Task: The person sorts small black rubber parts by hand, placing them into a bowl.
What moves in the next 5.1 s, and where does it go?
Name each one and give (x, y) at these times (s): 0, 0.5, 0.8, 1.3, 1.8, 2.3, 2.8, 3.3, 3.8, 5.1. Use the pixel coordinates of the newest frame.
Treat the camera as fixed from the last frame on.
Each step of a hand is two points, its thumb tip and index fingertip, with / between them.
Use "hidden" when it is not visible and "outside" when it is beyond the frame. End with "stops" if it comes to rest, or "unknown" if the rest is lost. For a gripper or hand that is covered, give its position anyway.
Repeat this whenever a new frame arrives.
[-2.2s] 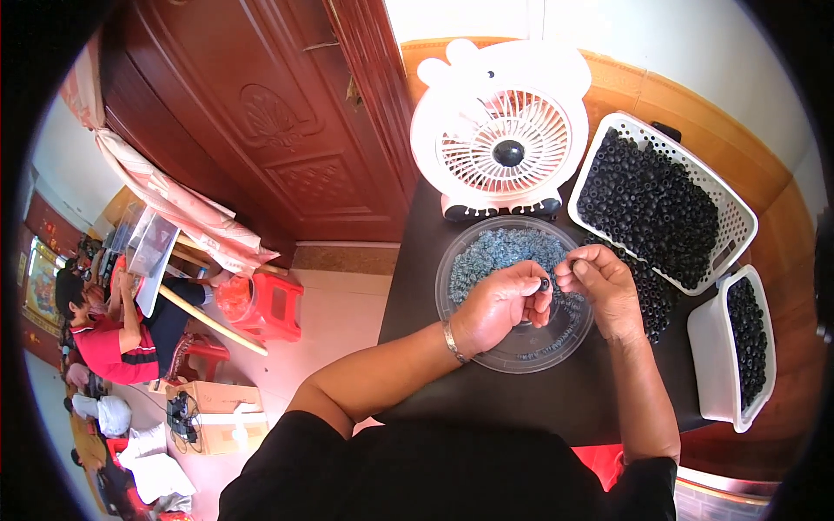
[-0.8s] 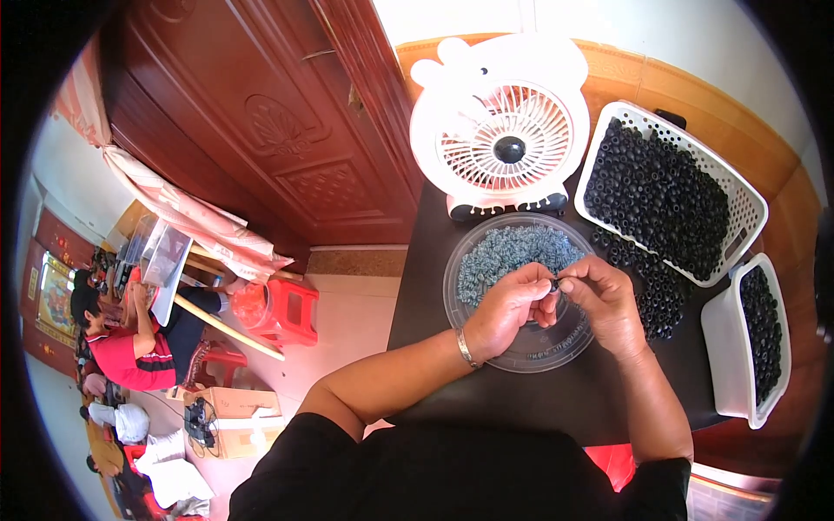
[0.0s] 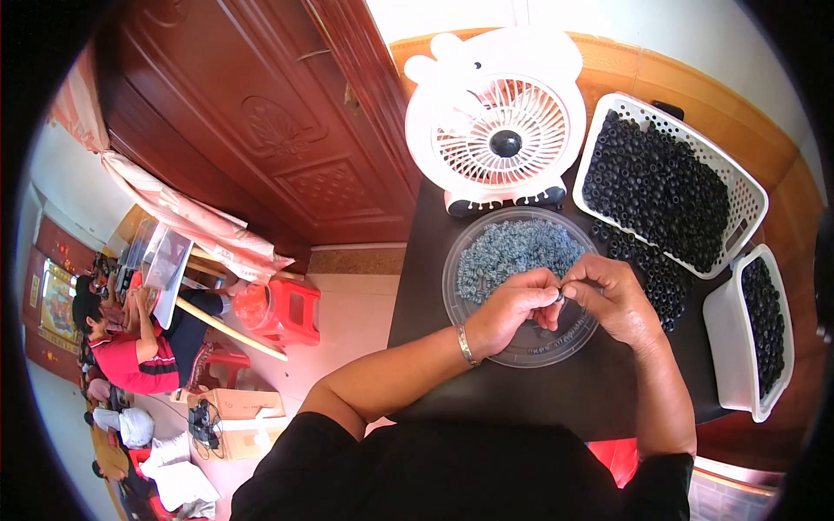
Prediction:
left hand: (553, 288)/(556, 300) (553, 291)/(558, 302) (547, 285)/(553, 293) (536, 273)/(550, 278) (542, 279)/(561, 283) (538, 276)/(550, 285) (538, 274)/(545, 285) (539, 273)/(544, 284) (542, 274)/(549, 285) (546, 275)/(558, 281)
right hand: (568, 290)/(571, 288) (566, 293)/(568, 292) (558, 284)/(563, 280) (555, 288)/(564, 273) (555, 295)/(565, 270) (553, 293)/(560, 275) (747, 263)/(757, 258) (699, 269)/(700, 260) (638, 268)/(640, 258) (557, 294)/(563, 271)

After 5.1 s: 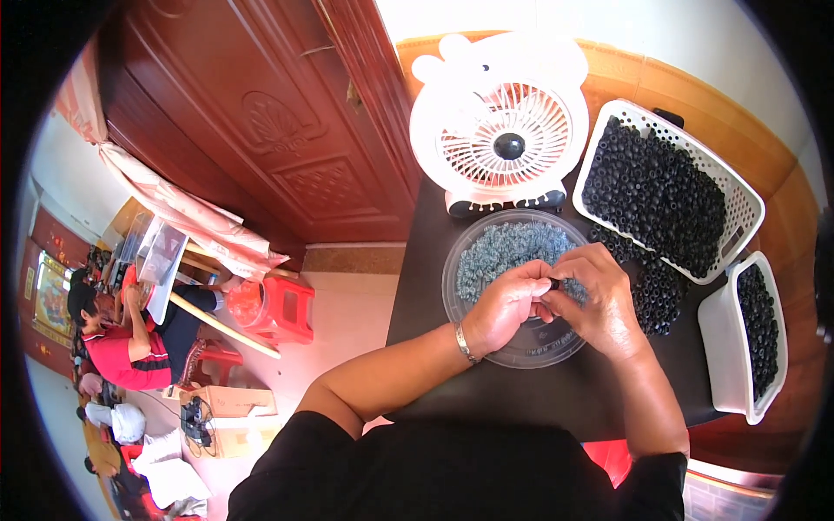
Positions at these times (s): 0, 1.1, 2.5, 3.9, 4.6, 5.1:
small black rubber part: (554, 283) (528, 248) (556, 288) (553, 282) (556, 281) (558, 276)
left hand: (545, 277)/(557, 283) (520, 248)/(526, 251) (552, 292)/(555, 295) (546, 279)/(553, 288) stops
right hand: (556, 296)/(563, 273) (559, 283)/(562, 278) (576, 273)/(581, 279) (569, 280)/(566, 269) (572, 274)/(571, 269) (568, 274)/(564, 266)

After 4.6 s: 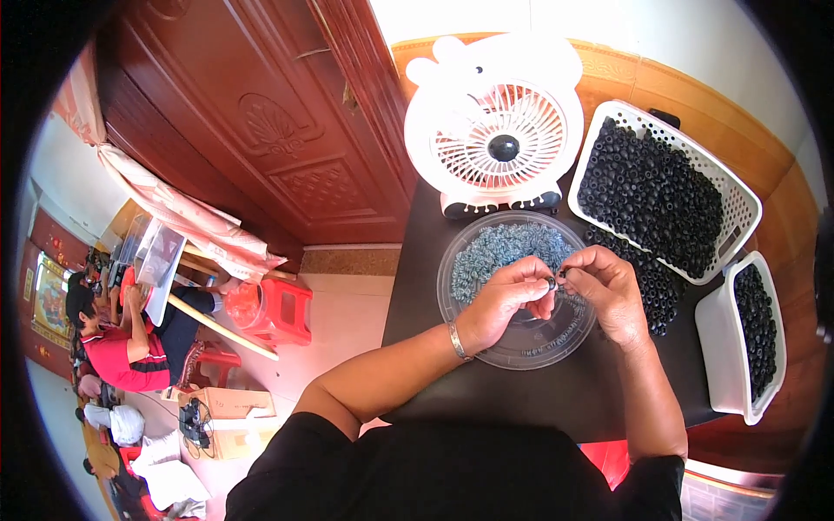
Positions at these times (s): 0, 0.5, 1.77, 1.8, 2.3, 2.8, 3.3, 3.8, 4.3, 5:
small black rubber part: (551, 283) (554, 278) (552, 284) (552, 285) (548, 281) (552, 276) (549, 283) (592, 255) hidden hidden
right hand: (568, 276)/(566, 271) (563, 276)/(559, 268) (563, 288)/(560, 276) (562, 289)/(559, 277) (554, 291)/(556, 278) (554, 288)/(562, 270) (548, 293)/(554, 276) (594, 264)/(605, 249) (732, 243)/(740, 234) (614, 263)/(618, 255)

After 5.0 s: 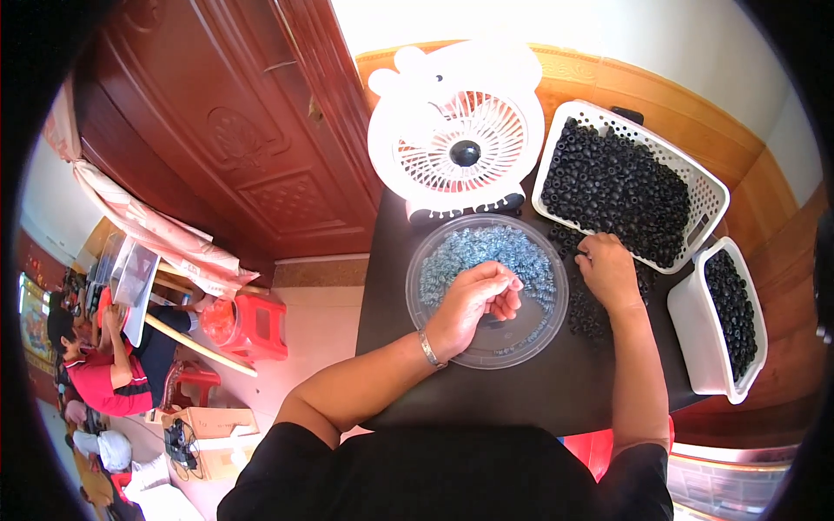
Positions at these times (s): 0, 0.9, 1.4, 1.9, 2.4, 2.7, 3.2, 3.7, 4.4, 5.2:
small black rubber part: hidden (519, 283) (518, 285) (477, 245) (484, 248) (498, 260) (520, 279) (524, 295) (514, 281) (521, 285)
left hand: (504, 276)/(515, 289) (509, 283)/(522, 286) (510, 282)/(519, 285) (467, 245)/(477, 251) (477, 247)/(483, 253) (489, 260)/(497, 263) (512, 277)/(521, 281) (520, 298)/(524, 299) (506, 280)/(513, 281) (512, 282)/(520, 288)
right hand: (581, 259)/(585, 251) (527, 295)/(532, 266) (522, 295)/(522, 275) (535, 277)/(532, 270) (511, 296)/(511, 289) (522, 275)/(522, 272) (529, 266)/(521, 269) (564, 254)/(564, 246) (588, 252)/(591, 245) (536, 275)/(532, 272)

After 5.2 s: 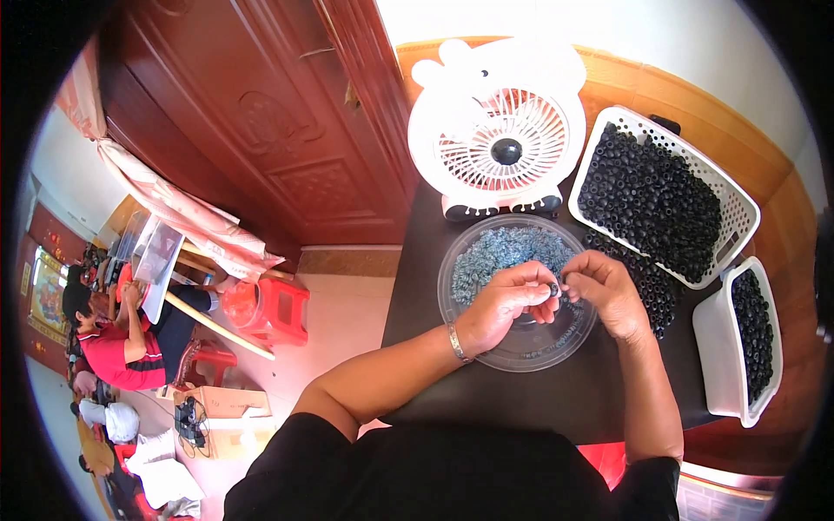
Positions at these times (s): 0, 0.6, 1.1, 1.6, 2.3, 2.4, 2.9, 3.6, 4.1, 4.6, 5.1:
right hand: (569, 280)/(565, 277) (560, 286)/(554, 278) (572, 277)/(565, 275) (566, 288)/(562, 284) (560, 290)/(558, 290) (559, 289)/(558, 289) (557, 287)/(559, 286) (546, 296)/(553, 285) stops

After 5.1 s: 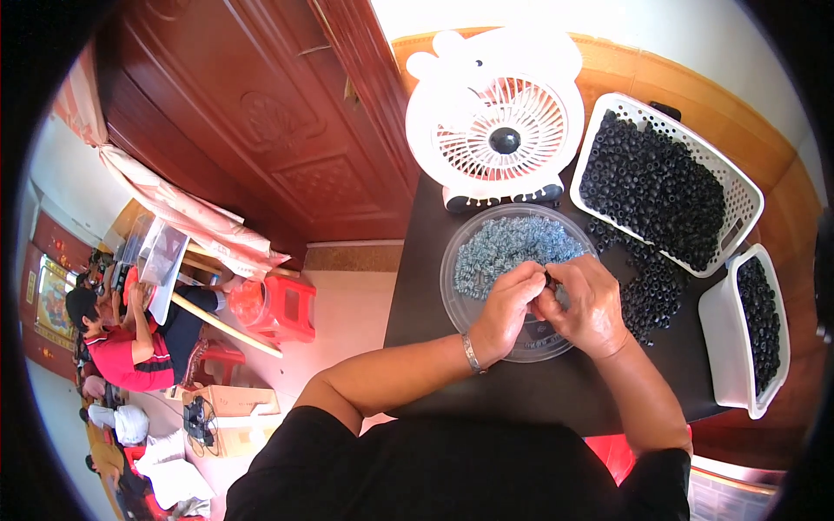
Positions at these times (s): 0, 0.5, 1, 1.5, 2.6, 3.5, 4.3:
left hand: (538, 276)/(553, 282) (546, 276)/(557, 288) (548, 274)/(551, 285) (555, 284)/(552, 292) (552, 278)/(554, 296) (546, 276)/(560, 288) (557, 294)/(547, 298)
right hand: (548, 288)/(553, 274) (559, 279)/(565, 277) (564, 272)/(570, 277) (560, 278)/(573, 287) (557, 271)/(562, 292) (556, 287)/(571, 273) (560, 300)/(570, 277)

